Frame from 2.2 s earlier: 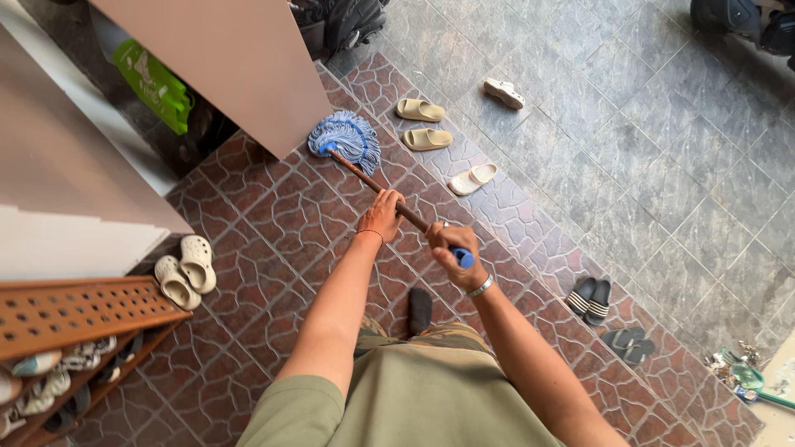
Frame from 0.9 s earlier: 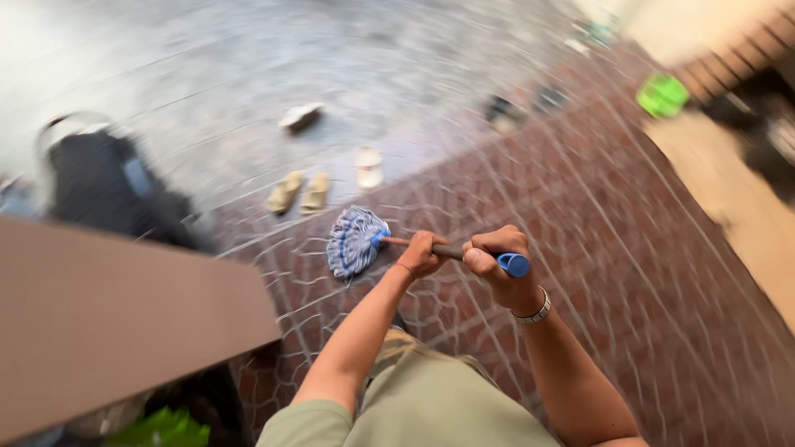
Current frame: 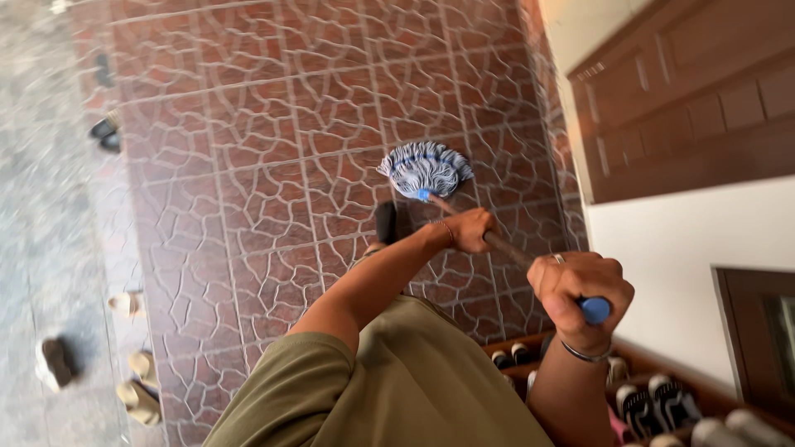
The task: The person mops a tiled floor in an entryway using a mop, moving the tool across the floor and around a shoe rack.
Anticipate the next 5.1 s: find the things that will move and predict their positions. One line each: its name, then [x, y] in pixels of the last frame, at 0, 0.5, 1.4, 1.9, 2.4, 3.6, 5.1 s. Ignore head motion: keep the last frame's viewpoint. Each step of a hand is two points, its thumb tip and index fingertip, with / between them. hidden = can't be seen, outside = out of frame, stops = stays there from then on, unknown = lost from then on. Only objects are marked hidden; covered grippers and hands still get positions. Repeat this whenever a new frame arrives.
blue and white string mop: [446, 207] [484, 60] outside outside outside outside [63, 197]
left hand: [489, 244]/[486, 242] [495, 137]/[492, 133] outside outside outside outside [90, 140]/[78, 150]
right hand: [550, 296]/[571, 310] [553, 92]/[563, 115] outside outside outside outside outside

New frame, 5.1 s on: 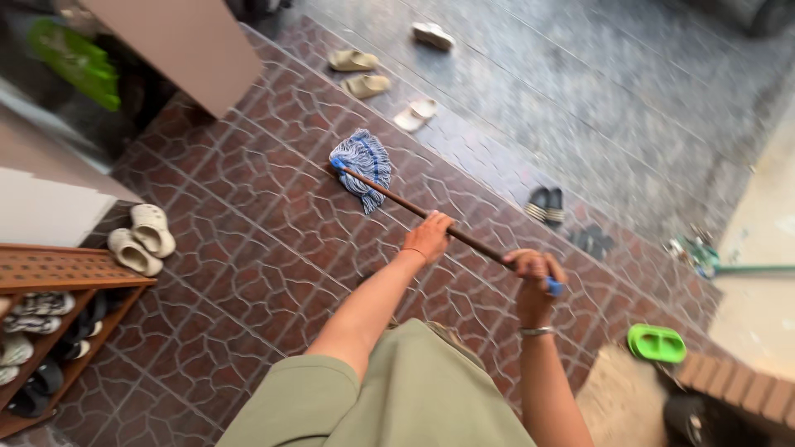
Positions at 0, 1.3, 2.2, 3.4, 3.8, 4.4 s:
blue and white string mop: [395, 199] outside outside [160, 174] [271, 133] [249, 276]
left hand: [450, 236]/[450, 222] [257, 34]/outside [221, 13]/[216, 17] [180, 246]/[187, 237] [276, 189]/[280, 191] [248, 294]/[248, 292]
right hand: [538, 257]/[532, 272] outside outside outside [105, 143]/[106, 165] [44, 255]/[38, 266]

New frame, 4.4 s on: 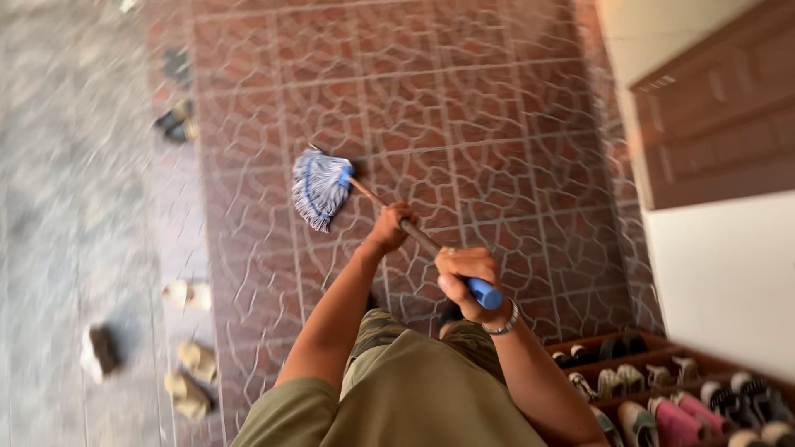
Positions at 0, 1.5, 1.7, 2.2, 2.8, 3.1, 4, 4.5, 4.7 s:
blue and white string mop: [375, 199] outside outside outside outside outside outside outside outside
left hand: [411, 224]/[409, 225] [639, 70]/[640, 65] [622, 34]/[629, 9] outside outside outside outside outside outside
right hand: [443, 278]/[459, 282] outside/[793, 40] outside outside outside outside outside outside outside

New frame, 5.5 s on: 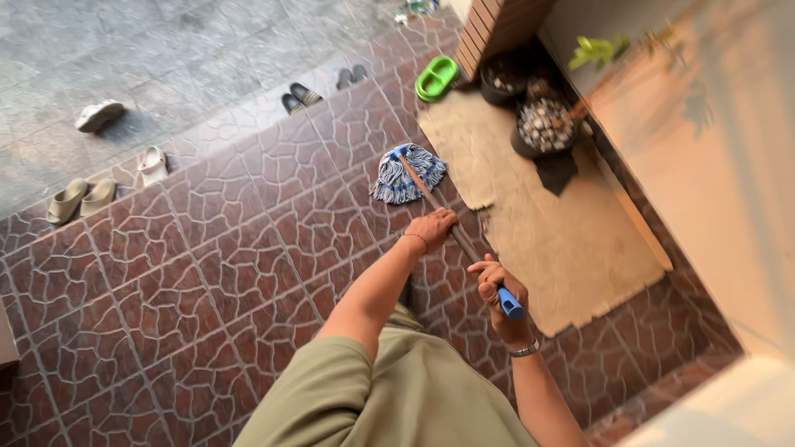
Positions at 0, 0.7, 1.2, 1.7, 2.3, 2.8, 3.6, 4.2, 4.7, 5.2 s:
blue and white string mop: [431, 199] [400, 61] [376, 5] [258, 54] [74, 153] outside outside outside outside outside
left hand: [451, 229]/[455, 221] [435, 98]/[432, 93] [427, 17]/[423, 19] [315, 56]/[311, 54] [153, 150]/[134, 140] [110, 230]/[89, 236] [90, 298]/[80, 306] [105, 392]/[96, 400] outside outside
right hand: [480, 284]/[487, 290] [467, 63]/[473, 81] outside outside [103, 79]/[126, 85] outside outside outside outside outside

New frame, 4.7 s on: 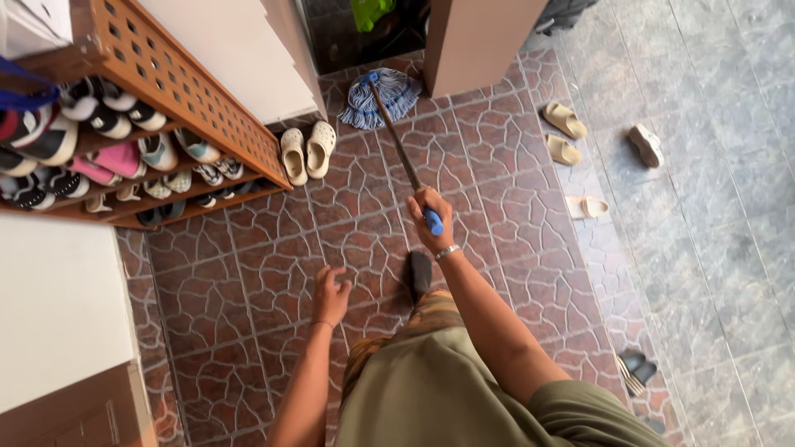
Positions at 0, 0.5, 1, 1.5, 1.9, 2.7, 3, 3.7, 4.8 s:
blue and white string mop: [394, 134] [377, 109] [308, 182] [427, 177] [487, 124] outside [559, 53] [343, 330] outside
left hand: [347, 282]/[343, 270] [336, 243]/[335, 232] [370, 233]/[382, 196] [436, 206]/[448, 200] [467, 167]/[476, 165] [517, 85]/[517, 78] [509, 137]/[506, 127] [300, 351]/[316, 335] outside
right hand: [409, 200]/[422, 211] [420, 153]/[423, 172] [303, 265]/[335, 275] [398, 230]/[430, 247] [427, 179]/[456, 196] outside/[519, 3] outside/[548, 29] [299, 435]/[282, 423] outside

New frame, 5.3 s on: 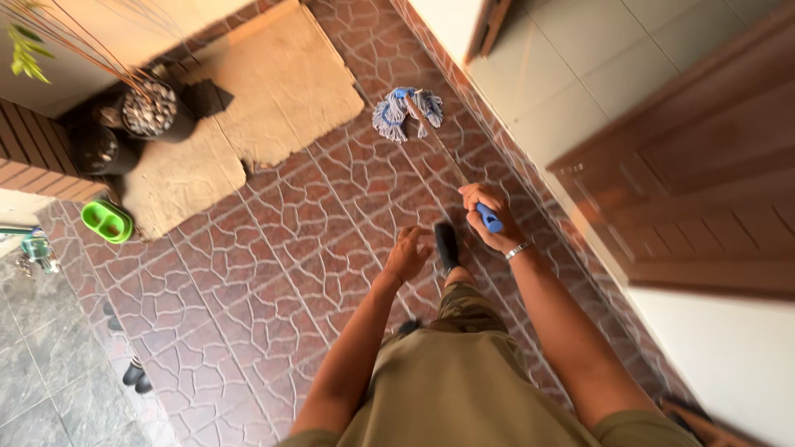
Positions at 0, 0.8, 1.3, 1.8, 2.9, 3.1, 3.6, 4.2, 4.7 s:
blue and white string mop: [437, 144] outside [429, 18] [461, 152] [733, 338] [733, 352] [621, 303] [461, 224] [435, 212]
left hand: [429, 248]/[429, 231] [438, 132]/[433, 129] [440, 170]/[435, 162] [445, 275]/[440, 264] [729, 338]/[726, 330] [728, 343]/[715, 342] [623, 294]/[617, 291] [478, 253]/[460, 214] [480, 208]/[475, 195]
right hand: [469, 212]/[474, 209] [425, 36]/[427, 28] [458, 118]/[461, 112] [475, 235]/[489, 228] outside outside outside [556, 270]/[575, 270] [656, 191]/[653, 182]

